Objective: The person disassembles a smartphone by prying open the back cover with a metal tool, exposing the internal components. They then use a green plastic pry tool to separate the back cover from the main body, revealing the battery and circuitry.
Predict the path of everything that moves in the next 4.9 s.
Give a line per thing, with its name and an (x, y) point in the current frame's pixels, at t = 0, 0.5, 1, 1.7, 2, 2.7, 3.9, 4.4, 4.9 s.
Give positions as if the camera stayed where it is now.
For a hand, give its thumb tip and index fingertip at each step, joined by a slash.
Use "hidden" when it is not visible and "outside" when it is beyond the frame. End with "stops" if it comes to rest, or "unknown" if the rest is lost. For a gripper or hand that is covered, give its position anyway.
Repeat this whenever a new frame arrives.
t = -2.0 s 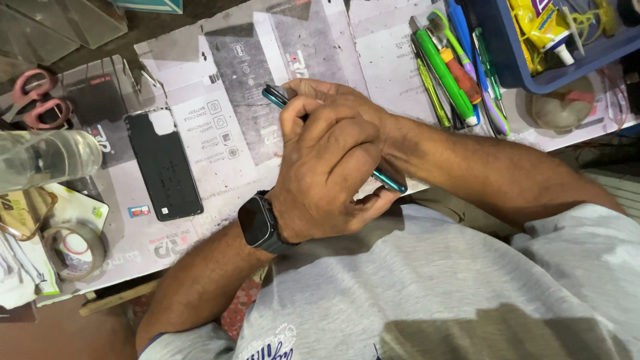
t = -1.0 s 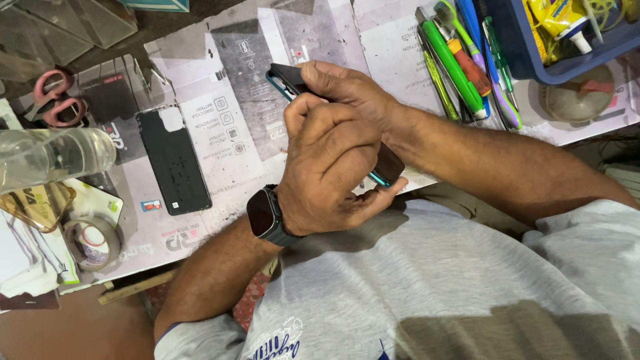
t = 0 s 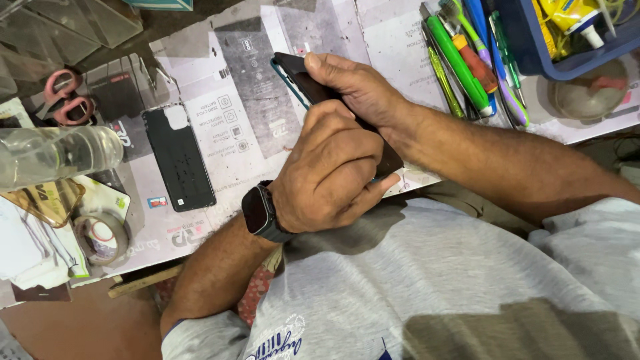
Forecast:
smartphone main body: (338, 114) (334, 107) (334, 80) (359, 137) (357, 140) (358, 137) (340, 114) (341, 113) (336, 121)
teal phone frame: (330, 120) (332, 110) (337, 77) (359, 140) (357, 142) (357, 141) (340, 117) (340, 121) (334, 124)
left hand: (396, 180)/(368, 175) (408, 151)/(372, 121) (345, 39)/(302, 27) (435, 165)/(397, 162) (428, 166)/(393, 165) (423, 173)/(412, 161) (376, 160)/(325, 117) (374, 173)/(319, 139) (364, 184)/(310, 149)
right hand: (312, 57)/(298, 80) (329, 75)/(309, 80) (323, 42)/(279, 111) (305, 116)/(294, 125) (299, 121)/(283, 121) (300, 123)/(288, 115) (324, 78)/(305, 83) (338, 73)/(289, 56) (335, 90)/(289, 58)

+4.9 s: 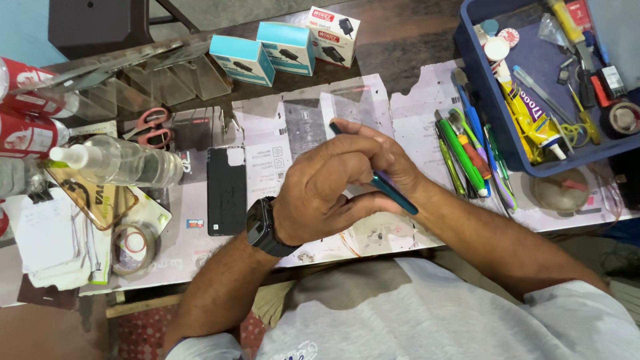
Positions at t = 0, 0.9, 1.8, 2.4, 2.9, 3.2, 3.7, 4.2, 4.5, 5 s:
smartphone main body: (375, 172) (395, 199) (395, 199) (394, 198) (386, 193) (380, 187) (376, 183) (377, 180) (373, 182) (370, 179)
teal phone frame: (373, 174) (393, 201) (393, 201) (393, 199) (384, 195) (377, 190) (373, 185) (374, 182) (368, 184) (365, 182)
left hand: (396, 217)/(364, 181) (399, 216)/(386, 192) (403, 215)/(390, 198) (394, 199)/(392, 199) (415, 235)/(402, 208) (406, 230)/(400, 210) (399, 218)/(400, 216) (387, 213)/(391, 220) (400, 227)/(377, 224) (402, 228)/(378, 225)
right hand: (377, 150)/(336, 127) (355, 153)/(348, 153) (347, 154)/(340, 170) (350, 141)/(335, 173) (345, 138)/(342, 173) (344, 135)/(340, 169) (343, 131)/(342, 166) (343, 126)/(342, 162) (344, 125)/(348, 158) (348, 118)/(341, 144)

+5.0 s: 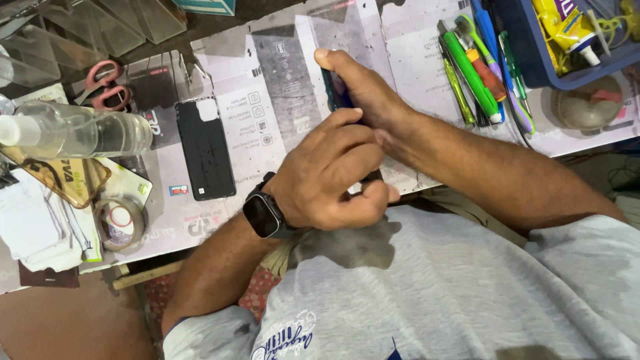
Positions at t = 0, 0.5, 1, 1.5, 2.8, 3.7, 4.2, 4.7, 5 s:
smartphone main body: (354, 130) (355, 140) (344, 135) (341, 128) (301, 106) (303, 112) (304, 103) stops
teal phone frame: (349, 134) (349, 144) (340, 143) (336, 135) (299, 107) (301, 114) (302, 104) stops
left hand: (394, 187)/(363, 188) (384, 190)/(359, 185) (394, 181)/(330, 155) (392, 160)/(336, 137) (293, 118)/(252, 85) (289, 115)/(253, 93) (293, 108)/(261, 68) (294, 106)/(258, 69) (302, 116)/(269, 81)
right hand: (322, 53)/(319, 88) (315, 68)/(309, 105) (317, 73)/(319, 103) (321, 73)/(316, 94) (339, 156)/(310, 93) (341, 159)/(312, 95) (343, 144)/(311, 96) (338, 142)/(308, 94) (337, 139)/(307, 93)

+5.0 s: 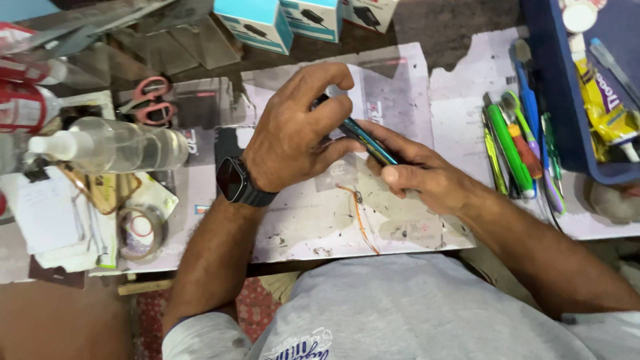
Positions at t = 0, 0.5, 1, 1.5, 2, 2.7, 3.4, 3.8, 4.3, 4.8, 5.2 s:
smartphone main body: (364, 136) (367, 143) (369, 146) (372, 149) (374, 138) (381, 135) (386, 124) (393, 124) (393, 128) (375, 142) (374, 145)
teal phone frame: (362, 137) (365, 144) (367, 147) (369, 150) (368, 145) (377, 138) (374, 136) (384, 130) (390, 128) (372, 144) (371, 146)
left hand: (357, 148)/(338, 114) (363, 151)/(339, 116) (363, 153)/(337, 121) (368, 153)/(337, 126) (370, 152)/(348, 124) (412, 170)/(382, 136) (420, 178)/(410, 169) (432, 193)/(421, 169) (365, 119)/(325, 67) (379, 125)/(361, 101) (366, 120)/(363, 117)
right hand: (389, 175)/(359, 126) (391, 159)/(355, 129) (388, 171)/(358, 132) (386, 183)/(362, 129) (390, 182)/(373, 124) (406, 154)/(374, 120) (416, 128)/(382, 109) (417, 145)/(375, 125) (440, 132)/(378, 144) (403, 168)/(366, 145) (401, 160)/(360, 143)

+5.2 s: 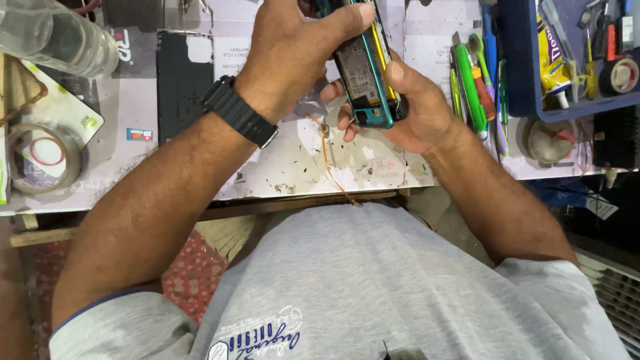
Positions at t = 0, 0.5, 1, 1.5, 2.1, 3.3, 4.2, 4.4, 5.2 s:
smartphone main body: (364, 52) (383, 42) (379, 37) (376, 33) (374, 33) (383, 61) (360, 69) (359, 71) (363, 94)
teal phone frame: (360, 54) (359, 50) (336, 54) (316, 58) (310, 53) (377, 67) (321, 82) (312, 83) (308, 105)
left hand: (364, 12)/(353, 15) (359, 13)/outside (329, 32)/outside (288, 23)/(313, 4) (303, 47)/outside (251, 7)/outside (282, 25)/(361, 21) (281, 29)/(362, 21) (301, 53)/(376, 46)
right hand: (400, 66)/(340, 55) (417, 59)/(352, 57) (431, 60)/(349, 60) (426, 57)/(340, 45) (427, 62)/(346, 49) (414, 97)/(346, 77) (362, 114)/(351, 69) (361, 115)/(350, 73) (383, 110)/(404, 101)

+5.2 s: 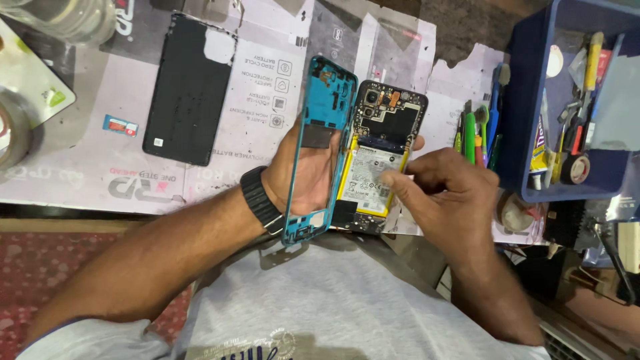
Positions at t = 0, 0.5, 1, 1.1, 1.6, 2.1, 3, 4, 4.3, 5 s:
smartphone main body: (378, 158) (380, 159) (380, 157) (377, 157) (374, 157) (358, 144) (386, 133) (370, 139) (364, 135) (350, 114)
teal phone frame: (319, 152) (316, 165) (315, 163) (315, 163) (314, 158) (291, 153) (322, 128) (311, 141) (303, 136) (300, 132)
green utility knife: (469, 143) (469, 143) (469, 143) (469, 143) (469, 143) (469, 143) (470, 153) (456, 157) (533, 158) (378, 160)
left hand: (328, 100)/(401, 115) (331, 117)/(384, 129) (328, 121)/(384, 136) (326, 120)/(376, 133) (321, 120)/(377, 132) (321, 131)/(367, 118) (355, 87)/(406, 97) (309, 87)/(389, 96) (316, 87)/(384, 96) (273, 67)/(362, 65)
right hand: (389, 173)/(411, 172) (391, 165)/(403, 138) (399, 147)/(403, 138) (398, 145)/(405, 137) (395, 139)/(405, 134) (427, 138)/(446, 126) (467, 196)/(491, 178) (462, 180)/(477, 183) (521, 193)/(541, 191) (383, 187)/(382, 160)

